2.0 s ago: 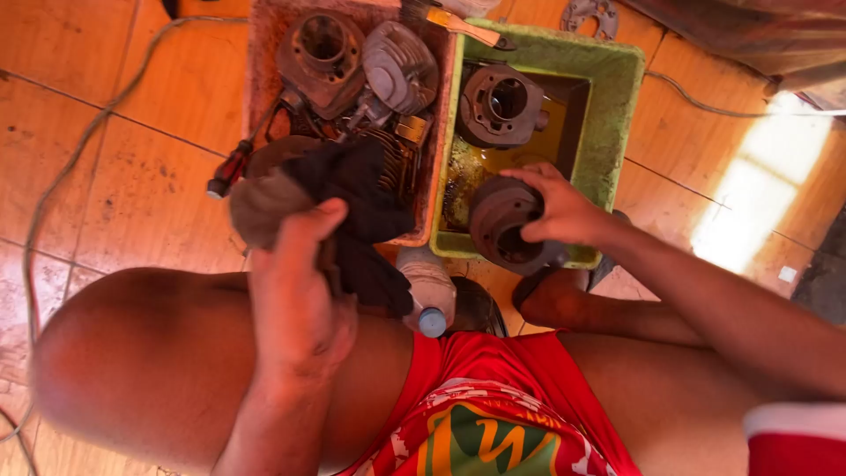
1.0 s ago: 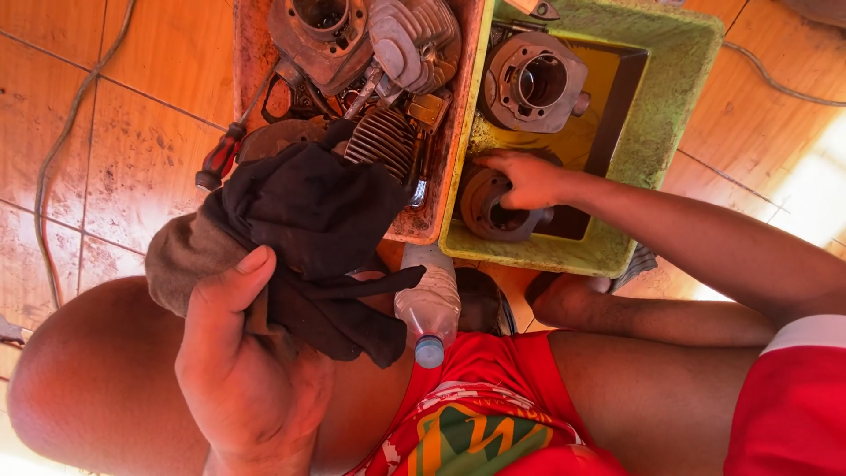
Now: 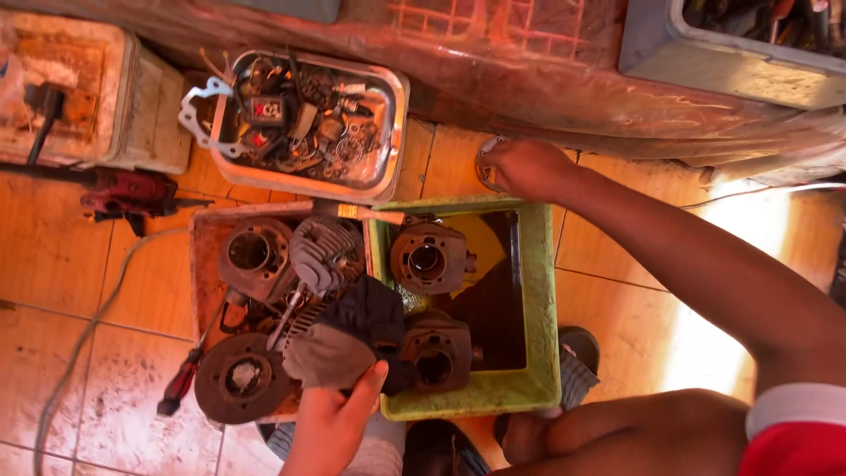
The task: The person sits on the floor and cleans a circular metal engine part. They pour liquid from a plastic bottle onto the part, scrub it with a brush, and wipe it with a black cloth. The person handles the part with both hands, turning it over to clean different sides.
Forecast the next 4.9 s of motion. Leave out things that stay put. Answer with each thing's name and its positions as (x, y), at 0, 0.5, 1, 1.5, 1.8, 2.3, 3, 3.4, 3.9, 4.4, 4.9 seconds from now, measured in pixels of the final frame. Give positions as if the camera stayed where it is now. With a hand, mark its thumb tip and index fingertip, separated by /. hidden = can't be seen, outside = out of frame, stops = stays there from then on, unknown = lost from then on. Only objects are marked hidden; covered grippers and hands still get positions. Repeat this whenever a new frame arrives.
black and grey cloth: (346, 337) (367, 299) (387, 268) (334, 262) (209, 270) (211, 287) stops
round metal plate with holes: (490, 164) (502, 178) (467, 156) (392, 257) (381, 310) outside (169, 437) (126, 406) (293, 401) (327, 407) (342, 380)
plastic bottle with blue cap: (379, 447) (379, 447) (379, 447) (379, 447) (379, 447) (379, 447) (373, 455) (370, 440) outside outside outside
left hand: (380, 372)/(348, 403) (410, 332)/(412, 318) (439, 255)/(427, 254) (323, 276)/(281, 279) (155, 313)/(153, 311) (293, 391)/(320, 391) (145, 397)/(192, 348) (103, 385)/(141, 357) (277, 346)/(305, 325) (313, 351)/(330, 339) (328, 338)/(352, 329)
right hand: (503, 176)/(482, 166) (471, 166)/(469, 163) (472, 160)/(489, 139) (407, 244)/(426, 237) (400, 283)/(416, 273) (325, 475)/(336, 447) outside/(351, 435) outside/(356, 441) (410, 475)/outside outside/(433, 470) outside

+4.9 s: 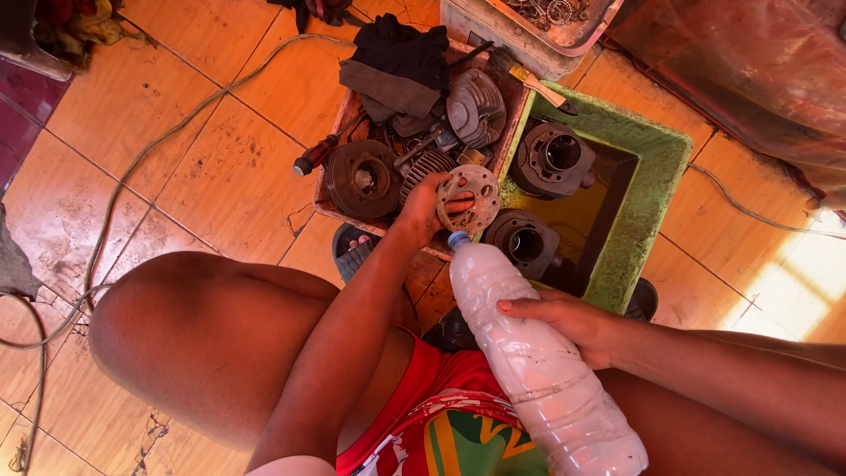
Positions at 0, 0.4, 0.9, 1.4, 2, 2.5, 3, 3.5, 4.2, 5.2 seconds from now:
round metal plate with holes: (468, 198) (479, 198) (460, 188) (450, 185) (472, 192) (472, 191) (460, 188) (464, 187) (469, 184) (489, 192)
plastic bottle with blue cap: (542, 357) (531, 336) (538, 347) (541, 362) (537, 359) (540, 352) (540, 363) (529, 353) (467, 288) (439, 345)
left hand: (448, 174)/(466, 181) (462, 176)/(469, 176) (433, 161)/(446, 157) (446, 170)/(456, 164) (457, 154)/(490, 172) (456, 160)/(466, 169) (451, 155)/(452, 171) (432, 160)/(439, 165) (458, 149)/(461, 165) (470, 158)/(475, 174)
right hand: (501, 312)/(496, 312) (503, 286)/(500, 290) (508, 295)/(504, 303) (508, 309)/(504, 303) (499, 310)/(495, 292) (505, 307)/(506, 287) (498, 316)/(505, 298) (485, 322)/(491, 292) (465, 326)/(462, 267) (461, 360)/(429, 318)

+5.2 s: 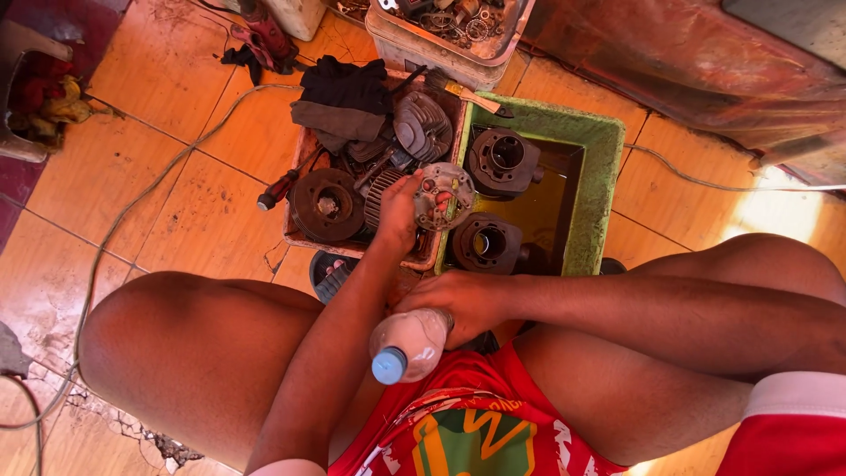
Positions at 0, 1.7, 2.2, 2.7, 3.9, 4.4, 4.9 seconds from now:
round metal plate with holes: (443, 197) (449, 182) (439, 154) (425, 150) (439, 172) (463, 199) (493, 170)
plastic bottle with blue cap: (410, 344) (421, 304) stops
wooden-handled paintbrush: (471, 98) (471, 98) (471, 98) (471, 98) (566, 111) (514, 178) (527, 163)
left hand: (420, 169)/(427, 183) (420, 161)/(427, 174) (413, 143)/(421, 156) (393, 151)/(400, 156) (420, 132)/(432, 140) (430, 148)/(491, 146) (465, 113)/(512, 110)

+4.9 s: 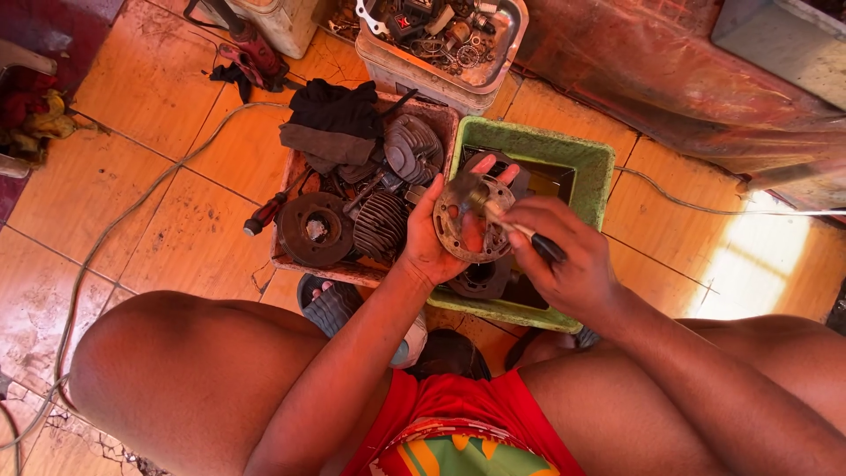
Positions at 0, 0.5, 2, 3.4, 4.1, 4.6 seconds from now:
round metal plate with holes: (475, 218) (468, 216) (449, 207) (448, 210) (465, 216) (456, 214)
wooden-handled paintbrush: (508, 221) (490, 254) (475, 262) (479, 240) (508, 230) (488, 245)
left hand: (446, 162)/(494, 158) (433, 165)/(487, 160) (409, 169)/(461, 152) (410, 176)/(457, 155) (423, 176)/(478, 164) (413, 171)/(465, 162)
right hand: (512, 231)/(500, 219) (499, 258)/(485, 243) (479, 274)/(468, 266) (489, 242)/(477, 236) (523, 226)/(507, 231) (494, 243)/(480, 236)

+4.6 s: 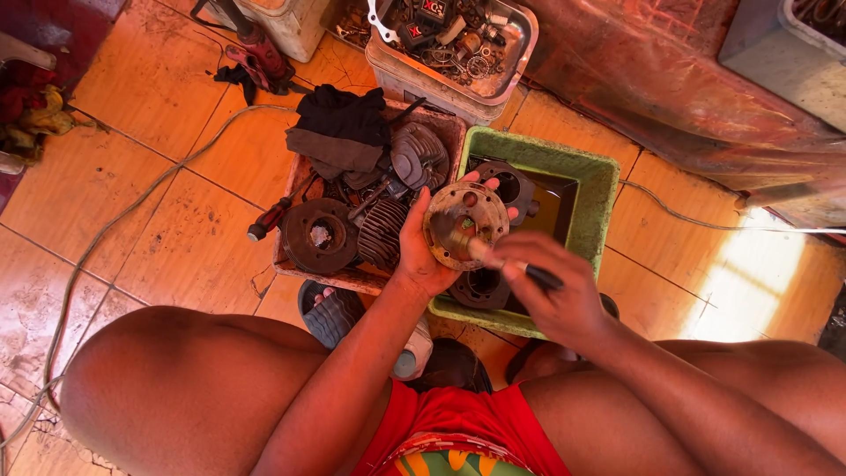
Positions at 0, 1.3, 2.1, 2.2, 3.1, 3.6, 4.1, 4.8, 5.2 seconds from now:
black and grey cloth: (340, 130) (340, 130) (340, 130) (340, 130) (324, 140) (422, 141) (475, 253) (516, 244) (497, 266)
round metal plate with holes: (467, 226) (423, 210) (420, 206) (413, 206) (389, 212) (403, 216) (388, 205) (381, 195) (382, 194)
wooden-handled paintbrush: (505, 262) (476, 220) (443, 221) (438, 226) (421, 228) (434, 239) (417, 224) stops
left hand: (425, 182)/(477, 174) (394, 189)/(410, 159) (411, 200)/(414, 195) (413, 205)/(410, 199) (401, 204)/(389, 197) (407, 210)/(391, 194) (398, 195)/(371, 183) (388, 190)/(361, 175) (387, 190)/(363, 174)
right hand: (508, 259)/(494, 250) (477, 226)/(468, 219) (445, 223)/(435, 208) (443, 233)/(439, 212) (348, 148)/(346, 130) (443, 153)/(448, 93) (470, 238)/(466, 200) (507, 246)/(476, 242) (459, 261)/(453, 264)

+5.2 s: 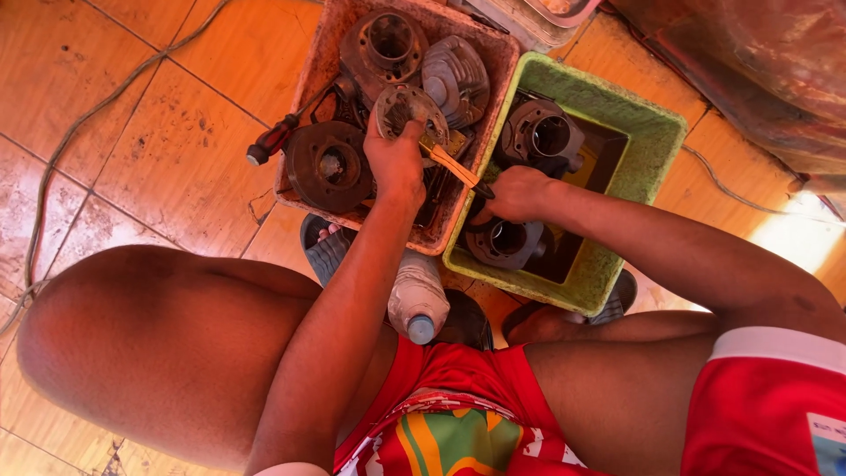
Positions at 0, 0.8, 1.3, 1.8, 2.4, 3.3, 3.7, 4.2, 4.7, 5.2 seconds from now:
black and grey cloth: (529, 222) (585, 224) (553, 214) (560, 207) (534, 220) (521, 235) (522, 238) (603, 176) (465, 5) (363, 55)
round metal plate with holes: (410, 122) (435, 129) (434, 127) (439, 123) (437, 123) (443, 125) (447, 120) (418, 91) (448, 156) (443, 136)
wooden-handled paintbrush: (449, 163) (464, 175) (464, 172) (466, 170) (466, 169) (469, 173) (474, 169) (454, 135) (471, 198) (469, 172)
left hand: (417, 117)/(389, 94) (447, 127)/(426, 99) (447, 121)/(426, 94) (448, 124)/(431, 97) (446, 123)/(432, 96) (453, 124)/(436, 96) (458, 121)/(440, 93) (429, 91)/(401, 69) (459, 154)/(444, 127) (452, 127)/(446, 122)
right hand: (484, 209)/(476, 211) (552, 214)/(537, 206) (514, 205)/(499, 196) (529, 197)/(504, 187) (503, 214)/(495, 202) (507, 228)/(498, 203) (499, 226)/(504, 208) (559, 182)/(527, 145) (404, 9)/outside (378, 66)/(366, 37)

